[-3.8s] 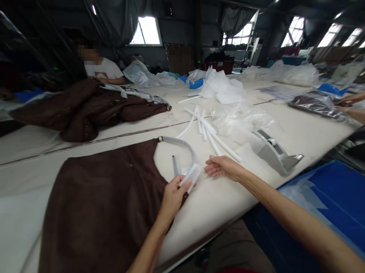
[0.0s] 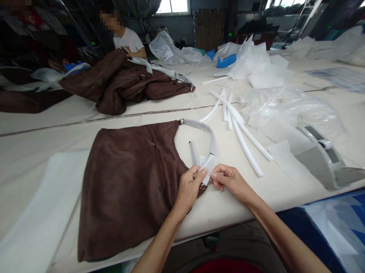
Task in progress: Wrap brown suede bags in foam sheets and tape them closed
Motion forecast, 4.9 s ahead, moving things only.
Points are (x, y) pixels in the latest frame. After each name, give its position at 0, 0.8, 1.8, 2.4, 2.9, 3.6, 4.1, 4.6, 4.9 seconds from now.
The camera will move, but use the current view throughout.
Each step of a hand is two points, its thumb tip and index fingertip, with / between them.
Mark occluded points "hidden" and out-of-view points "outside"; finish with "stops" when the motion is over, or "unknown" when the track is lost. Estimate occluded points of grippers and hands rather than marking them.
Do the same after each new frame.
brown suede shoulder bag: (131, 187) (129, 180) (132, 188) (139, 168) (149, 179) (143, 200) (144, 200) (144, 195) (146, 192)
small white foam wrap: (208, 168) (200, 167) (221, 183) (231, 214) stops
small white foam wrap: (282, 155) (282, 155) (282, 155) (279, 150) (248, 152) (201, 156) (207, 149) (198, 146) (200, 148)
left hand: (206, 170)/(205, 179) (199, 168)/(204, 167) (202, 181)/(203, 177) (175, 126)/(173, 124) (174, 127)/(171, 127) (183, 141)/(189, 136) (192, 150)/(189, 149) (194, 146)/(187, 147) (195, 147)/(197, 144)
right hand: (211, 174)/(215, 180) (202, 171)/(204, 173) (225, 188)/(223, 195) (289, 160)/(288, 156) unknown

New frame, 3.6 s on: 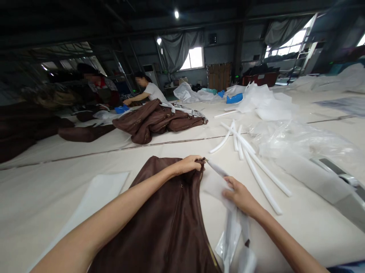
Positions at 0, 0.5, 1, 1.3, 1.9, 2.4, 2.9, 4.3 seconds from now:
brown suede shoulder bag: (163, 224) (163, 223) (163, 218) (165, 216) (165, 218) (162, 218) (163, 214) (162, 213)
small white foam wrap: (216, 184) (221, 177) (212, 173) (214, 175) (212, 173) (210, 167) (212, 169) (215, 177)
left hand: (199, 169)/(204, 164) (207, 178)/(204, 176) (209, 173)/(202, 174) (209, 174)/(211, 172) (209, 173)/(210, 171) (210, 174)/(211, 170) (212, 176)/(214, 172) (207, 172)/(209, 173)
right hand: (225, 193)/(222, 183) (229, 183)/(227, 178) (213, 172)/(211, 166) (216, 173)/(213, 171) (222, 183)/(217, 176) (215, 169)/(219, 171) (217, 174)/(220, 175) (222, 177)/(212, 179)

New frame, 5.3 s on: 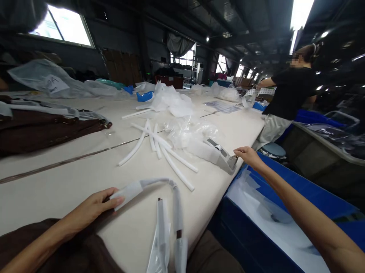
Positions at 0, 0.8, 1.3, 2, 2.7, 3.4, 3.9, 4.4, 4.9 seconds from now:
brown suede shoulder bag: (63, 254) outside outside outside outside outside outside outside outside
small white foam wrap: (127, 195) (125, 194) (124, 193) (114, 201) (112, 201) (118, 198) (112, 193) outside outside
piece of clear tape: (233, 154) (242, 160) (212, 173) (117, 209) (115, 207) hidden hidden hidden hidden
right hand: (234, 152)/(234, 155) (244, 160)/(246, 163) (214, 172)/(216, 177) (116, 204)/(127, 212) (115, 208)/(118, 210) (117, 197)/(124, 202) (125, 207)/(132, 212) (171, 214)/(169, 213) (126, 175)/(122, 179)

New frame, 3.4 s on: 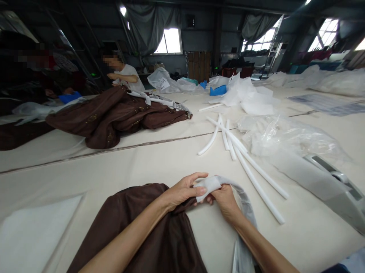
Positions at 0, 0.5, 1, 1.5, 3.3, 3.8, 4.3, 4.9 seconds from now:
brown suede shoulder bag: (140, 235) (141, 234) (145, 233) (163, 229) (183, 192) stops
small white foam wrap: (208, 187) (205, 181) (140, 154) (136, 158) hidden hidden hidden hidden
left hand: (209, 192)/(210, 178) (204, 178)/(202, 169) (123, 158)/(119, 161) (72, 229)/(82, 236) unknown
right hand: (204, 185)/(207, 190) (216, 202)/(216, 205) (254, 232)/(247, 225) (208, 164)/(203, 165) outside outside outside outside

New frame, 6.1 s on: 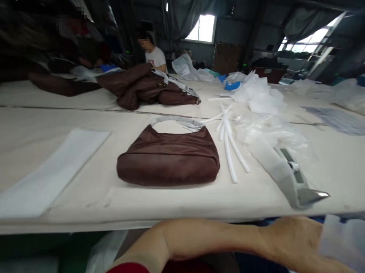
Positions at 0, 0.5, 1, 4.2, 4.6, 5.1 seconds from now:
brown suede shoulder bag: (169, 157) (173, 159) (166, 155) (159, 140) (159, 140) (157, 131)
long white foam sheet: (342, 243) (275, 225) (235, 214) (185, 126) (190, 136) (197, 153)
left hand: outside (197, 159)/(197, 148) (162, 127)/(158, 130) (175, 110)/(173, 110) (165, 130)/(171, 125) (154, 122)/(150, 123)

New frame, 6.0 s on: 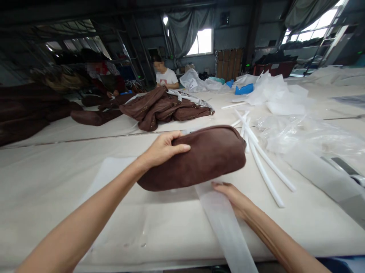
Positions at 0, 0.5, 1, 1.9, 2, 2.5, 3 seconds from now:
brown suede shoulder bag: (193, 158) (204, 165) (202, 175) (205, 176) (205, 176) (205, 176) (203, 173)
long white foam sheet: (222, 220) (220, 231) (195, 139) stops
left hand: (191, 150)/(185, 149) (206, 158)/(201, 155) (208, 186)/(203, 183) (210, 190)/(204, 182) (209, 190)/(205, 182) (203, 187)/(201, 179) (192, 194)/(193, 174)
right hand: (211, 185)/(211, 190) (224, 239)/(215, 235) (241, 168)/(239, 170) (204, 139)/(208, 143) (202, 136)/(207, 141) (207, 134)/(207, 135) (230, 190)/(220, 165)

